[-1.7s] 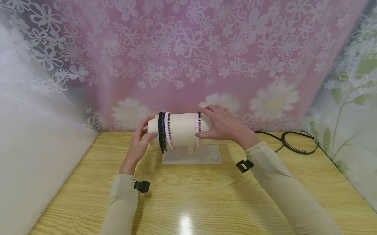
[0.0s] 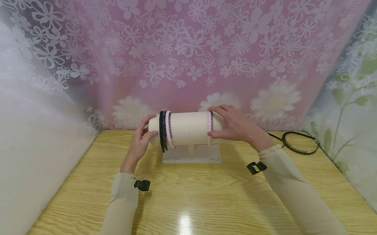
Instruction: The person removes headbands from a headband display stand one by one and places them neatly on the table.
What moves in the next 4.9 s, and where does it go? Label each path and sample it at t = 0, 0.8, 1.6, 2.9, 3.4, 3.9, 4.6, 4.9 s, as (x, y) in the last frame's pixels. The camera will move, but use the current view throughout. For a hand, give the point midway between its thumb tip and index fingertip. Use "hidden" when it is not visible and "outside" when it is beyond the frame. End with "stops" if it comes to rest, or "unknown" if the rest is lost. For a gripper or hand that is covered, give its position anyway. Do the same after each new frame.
pink toothed headband: (210, 127) (214, 127) (218, 127) (225, 126) (226, 126) (228, 126) stops
right hand: (213, 122) (217, 122) (220, 123) (228, 123) (229, 123) stops

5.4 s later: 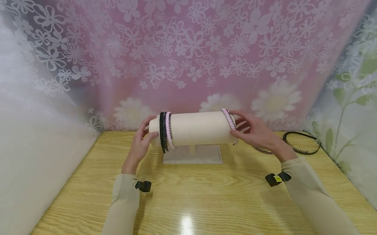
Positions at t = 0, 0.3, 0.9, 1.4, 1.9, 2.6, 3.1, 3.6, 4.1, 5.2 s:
pink toothed headband: (232, 124) (232, 123) (233, 123) (234, 122) (233, 122) (237, 121) (243, 125) (245, 131) (242, 139) (236, 146)
right hand: (233, 122) (234, 123) (237, 124) (237, 125) (240, 128) (245, 129) (251, 135) (254, 142) (250, 150) (246, 154)

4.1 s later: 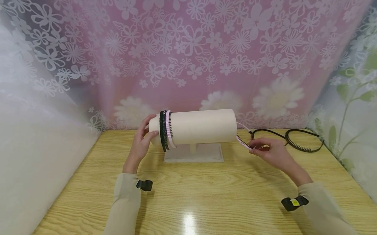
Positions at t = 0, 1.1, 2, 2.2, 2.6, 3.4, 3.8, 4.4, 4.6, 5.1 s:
pink toothed headband: (243, 137) (238, 144) (232, 148) stops
right hand: (252, 148) (248, 152) (240, 155) (240, 154) (240, 155) (243, 151) (244, 150) (250, 143) (253, 140) (258, 131)

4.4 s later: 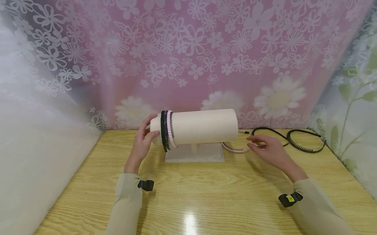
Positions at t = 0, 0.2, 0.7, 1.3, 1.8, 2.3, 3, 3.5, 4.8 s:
right hand: (251, 143) (254, 141) (259, 131) (247, 127) (237, 123) (223, 122) (204, 120) (198, 121) (179, 122)

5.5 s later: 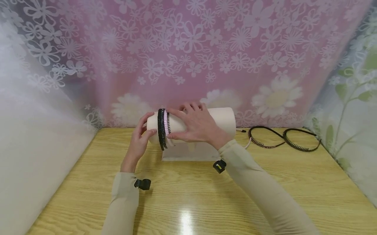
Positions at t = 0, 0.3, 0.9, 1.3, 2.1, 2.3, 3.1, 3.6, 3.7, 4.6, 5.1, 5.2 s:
pink toothed headband: (167, 127) (167, 127) (167, 127) (167, 127) (168, 126) (169, 126) (173, 126) (177, 126) (177, 126) (183, 127) stops
right hand: (173, 123) (172, 123) (172, 123) (171, 123) (172, 123) (173, 123) (177, 123) (180, 122) (180, 123) (186, 122) stops

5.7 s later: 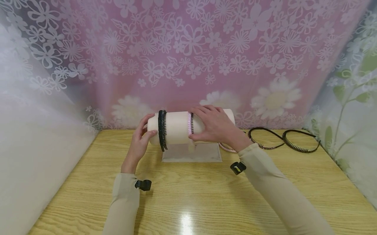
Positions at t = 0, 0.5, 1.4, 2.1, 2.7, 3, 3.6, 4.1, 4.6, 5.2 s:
pink toothed headband: (190, 127) (194, 127) (204, 126) (212, 126) (218, 125) (219, 126) (222, 125) (225, 125) (227, 124) (229, 125)
right hand: (193, 123) (196, 123) (206, 124) (214, 123) (221, 123) (222, 123) (225, 123) (227, 123) stops

